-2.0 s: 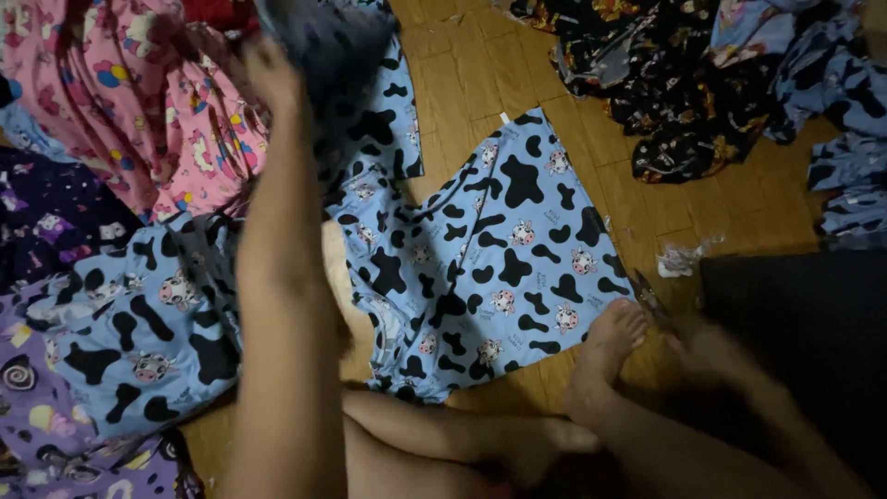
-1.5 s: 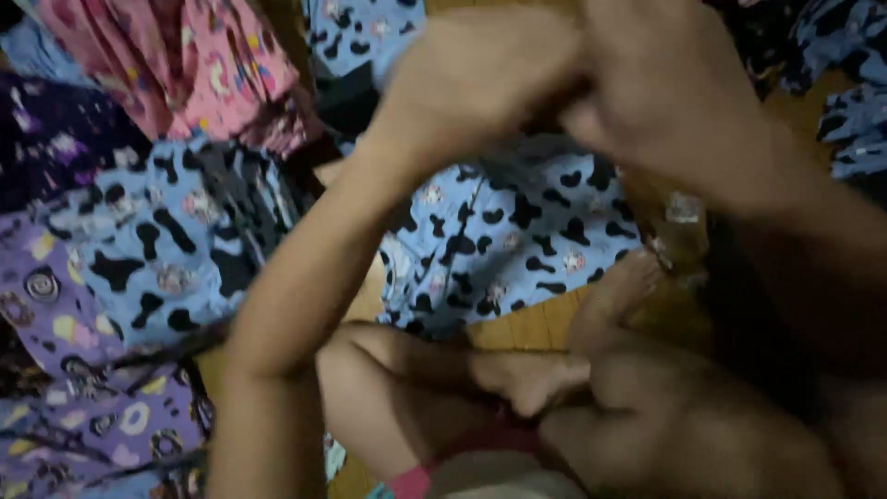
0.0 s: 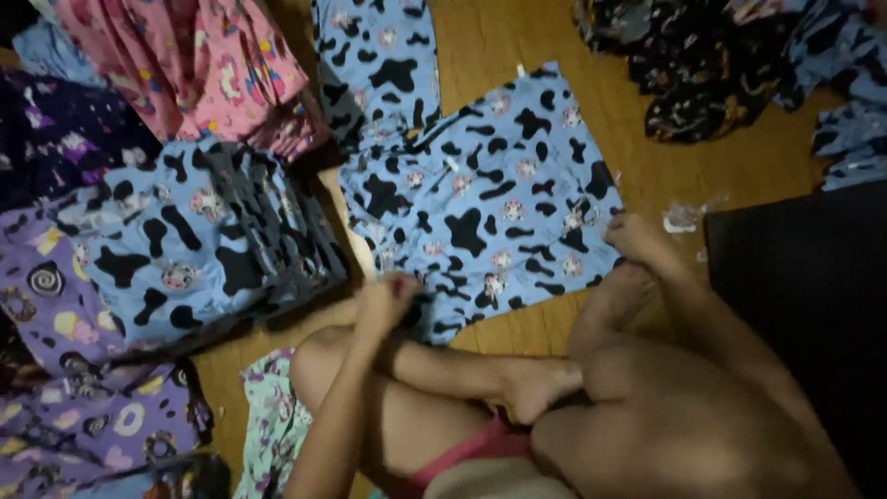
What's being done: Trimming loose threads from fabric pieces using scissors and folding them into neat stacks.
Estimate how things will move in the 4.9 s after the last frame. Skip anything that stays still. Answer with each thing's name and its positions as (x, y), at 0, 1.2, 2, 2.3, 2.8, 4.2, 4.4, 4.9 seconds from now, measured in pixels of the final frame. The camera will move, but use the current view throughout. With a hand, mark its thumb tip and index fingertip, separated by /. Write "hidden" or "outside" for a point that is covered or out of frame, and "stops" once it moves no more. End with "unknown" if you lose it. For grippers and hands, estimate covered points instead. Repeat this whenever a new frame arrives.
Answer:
blue cow-print shirt: (485, 159) (483, 187) (483, 203) (475, 203) (492, 210) (493, 212) (496, 211) (500, 217)
blue cow-print shorts: (485, 215) (486, 238) (486, 238) (486, 238) (486, 238) hidden hidden hidden
left hand: (414, 282)/(401, 278) (427, 309)/(419, 281) (373, 312)/(377, 318) (392, 244)/(384, 243) (431, 264)/(419, 254) (410, 248)/(408, 240) (436, 252)/(425, 222) (413, 248)/(386, 249)
right hand: (604, 230)/(612, 228) (617, 260)/(623, 246) (641, 222)/(626, 220) (579, 176)/(582, 169) (578, 237)/(578, 214) (616, 189)/(606, 182) (575, 196)/(573, 176) (628, 167)/(625, 143)

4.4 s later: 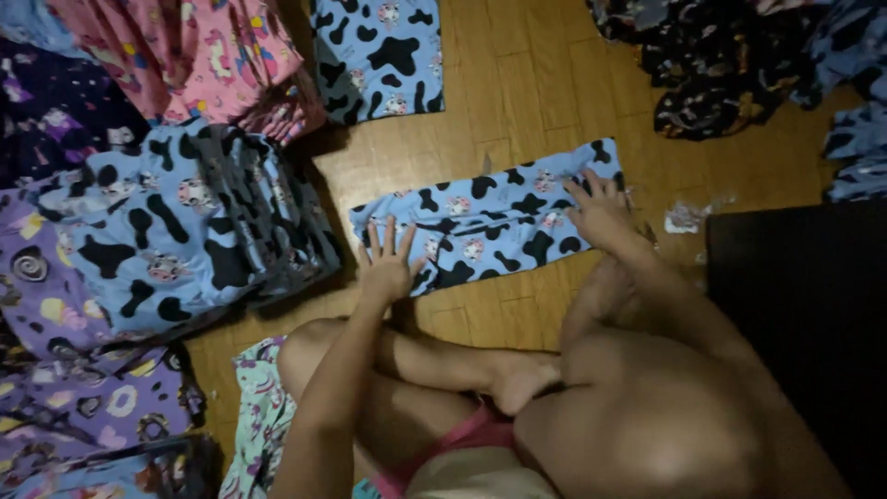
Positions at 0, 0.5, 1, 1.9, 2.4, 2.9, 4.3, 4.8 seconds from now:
blue cow-print shirt: (488, 222) (492, 223) (480, 209) (506, 209) (462, 223) (10, 241) (122, 224) (128, 227)
left hand: (425, 263)/(414, 231) (402, 253)/(374, 253) (429, 209)/(390, 192) (448, 213)/(440, 216) (440, 214)/(427, 199) (31, 274)/(35, 248) (234, 280)/(216, 277) (282, 265)/(232, 264)
right hand: (570, 208)/(569, 186) (626, 178)/(624, 154) (629, 200)/(629, 198) (578, 226)/(585, 221) (579, 235)/(587, 229) (557, 227)/(559, 220) (555, 268)/(557, 262) (558, 269)/(559, 265)

